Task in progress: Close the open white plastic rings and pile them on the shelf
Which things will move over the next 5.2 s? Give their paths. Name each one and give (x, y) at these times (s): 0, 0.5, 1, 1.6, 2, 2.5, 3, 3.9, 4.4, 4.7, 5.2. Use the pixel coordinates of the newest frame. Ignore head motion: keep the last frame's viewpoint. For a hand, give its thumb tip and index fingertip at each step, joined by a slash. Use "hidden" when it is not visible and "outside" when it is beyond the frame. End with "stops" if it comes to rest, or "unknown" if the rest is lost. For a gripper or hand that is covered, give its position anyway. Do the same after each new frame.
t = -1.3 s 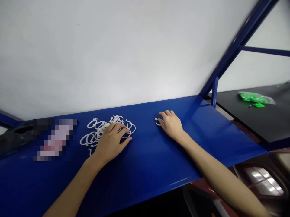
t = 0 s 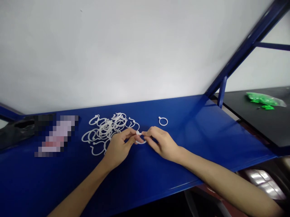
white plastic ring: (141, 138) (142, 137) (160, 123) stops
white plastic ring: hidden hidden hidden (144, 132) (143, 140) (140, 138) (144, 138) (161, 121) stops
white plastic ring: hidden hidden hidden (130, 123) (130, 123) (130, 123) (130, 123) (141, 130) (147, 137) (146, 136) (144, 141)
left hand: (139, 134)/(139, 138) (140, 136)/(140, 137) (134, 133)/(135, 133) (139, 135)/(139, 133) (137, 133)/(142, 138) (136, 133)/(142, 132) (141, 135)/(144, 129) (142, 139)/(143, 140) (139, 134)/(142, 136) (142, 136)/(144, 138) (139, 135)/(141, 139)
right hand: (147, 138)/(143, 139) (146, 138)/(143, 139) (163, 115)/(162, 113) (150, 131)/(148, 127) (146, 137)/(146, 140) (145, 138)/(145, 141) (148, 134)/(144, 135) (145, 136)/(145, 134) (148, 131)/(147, 132) (148, 131)/(147, 129) (146, 138)/(146, 142)

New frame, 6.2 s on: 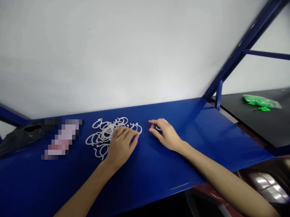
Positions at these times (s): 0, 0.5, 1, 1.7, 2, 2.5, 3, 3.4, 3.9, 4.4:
white plastic ring: (137, 130) (144, 134) (144, 141) (160, 124) hidden hidden hidden hidden hidden hidden
white plastic ring: hidden (133, 128) (133, 128) (134, 129) (142, 131) (144, 135) (142, 141) (160, 119) hidden hidden
white plastic ring: hidden hidden hidden hidden hidden hidden hidden hidden (117, 126) (135, 137)
left hand: (137, 135)/(138, 135) (138, 135)/(138, 134) (140, 139)/(141, 143) (132, 133)/(133, 132) (138, 136)/(141, 136) (139, 134)/(139, 132) (138, 138)/(141, 142) (120, 132)/(125, 125) (121, 125)/(121, 122) (135, 131)/(134, 129)
right hand: (150, 129)/(148, 123) (148, 134)/(148, 131) (148, 140)/(147, 145) (162, 118)/(162, 110) (150, 130)/(149, 126) (148, 134)/(145, 130) (148, 142)/(144, 144) (161, 116)/(158, 115) (165, 117)/(164, 118) (154, 124)/(153, 122)

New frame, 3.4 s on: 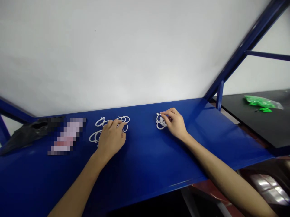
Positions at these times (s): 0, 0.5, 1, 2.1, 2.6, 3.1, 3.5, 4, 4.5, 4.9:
white plastic ring: hidden (119, 124) (137, 135) (161, 118) hidden hidden hidden hidden hidden hidden
white plastic ring: hidden hidden hidden hidden (123, 130) (145, 128) (145, 135) (147, 132) (154, 120) (153, 120)
white plastic ring: hidden hidden hidden hidden (129, 123) (129, 123) (129, 123) (129, 123) (130, 126) (143, 128)
left hand: (122, 130)/(127, 123) (123, 124)/(123, 121) (136, 129)/(135, 127) (126, 124)/(126, 119) (124, 125)/(123, 127) (140, 135)/(142, 136) (141, 132)/(142, 134) (141, 131)/(141, 129) (131, 128)/(131, 129) (140, 133)/(143, 134)
right hand: (162, 115)/(159, 114) (166, 116)/(165, 117) (155, 122)/(154, 121) (162, 114)/(159, 113) (162, 114)/(158, 114) (148, 129)/(146, 124) (148, 135)/(146, 136) (150, 129)/(147, 128) (159, 118)/(158, 115) (147, 131)/(145, 124)

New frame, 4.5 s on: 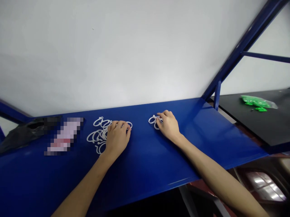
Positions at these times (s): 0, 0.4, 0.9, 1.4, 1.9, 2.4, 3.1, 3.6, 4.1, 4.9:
white plastic ring: (128, 125) (142, 127) (144, 131) (141, 136) (143, 139) (147, 130) (152, 120) hidden hidden hidden
white plastic ring: hidden hidden hidden hidden hidden hidden (126, 127) (141, 131) (141, 135) (154, 120)
left hand: (129, 128)/(130, 129) (138, 132)/(142, 133) (139, 130)/(141, 134) (137, 132)/(140, 136) (137, 135)/(140, 140) (136, 133)/(139, 130) (126, 129)/(129, 125) (139, 138)/(141, 141) (137, 131)/(139, 131) (128, 135)/(128, 128)
right hand: (157, 118)/(157, 115) (145, 130)/(143, 124) (148, 129)/(145, 124) (146, 136)/(143, 138) (146, 138)/(144, 142) (149, 129)/(144, 128) (156, 120)/(153, 116) (145, 131)/(146, 130) (144, 136)/(142, 133) (155, 117)/(153, 117)

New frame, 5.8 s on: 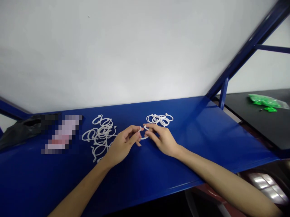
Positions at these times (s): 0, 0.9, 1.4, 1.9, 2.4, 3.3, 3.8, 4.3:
white plastic ring: (143, 133) (144, 139) (147, 131) (153, 129) hidden hidden hidden hidden
white plastic ring: hidden hidden hidden (123, 139) (140, 135) (142, 135) (148, 137) (153, 130)
white plastic ring: hidden hidden hidden (125, 155) (125, 155) (125, 155) (125, 155) (130, 150)
left hand: (139, 132)/(142, 131) (140, 136)/(146, 136) (128, 136)/(136, 127) (123, 133)/(123, 135) (134, 130)/(131, 136) (141, 132)/(141, 133) (140, 135)/(141, 133) (130, 141)/(131, 145)
right hand: (147, 132)/(143, 127) (149, 140)/(144, 144) (149, 128)/(145, 127) (157, 118)/(154, 115) (143, 137)/(143, 131) (146, 134)/(143, 131) (150, 131)/(146, 131) (156, 120)/(153, 117)

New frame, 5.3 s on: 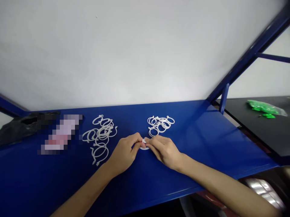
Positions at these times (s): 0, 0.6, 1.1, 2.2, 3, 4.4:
white plastic ring: (145, 144) (154, 130) (154, 131) hidden hidden hidden
white plastic ring: hidden hidden (115, 132) (145, 140) (154, 125) hidden
left hand: (141, 140)/(142, 147) (114, 128)/(118, 123) (116, 129)/(116, 127) (140, 136)/(141, 138) (118, 127)/(118, 119) (141, 133)/(141, 130)
right hand: (149, 146)/(144, 144) (158, 121)/(155, 118) (158, 122)/(157, 117) (149, 139)/(144, 138) (156, 121)/(153, 119) (142, 145)/(142, 141)

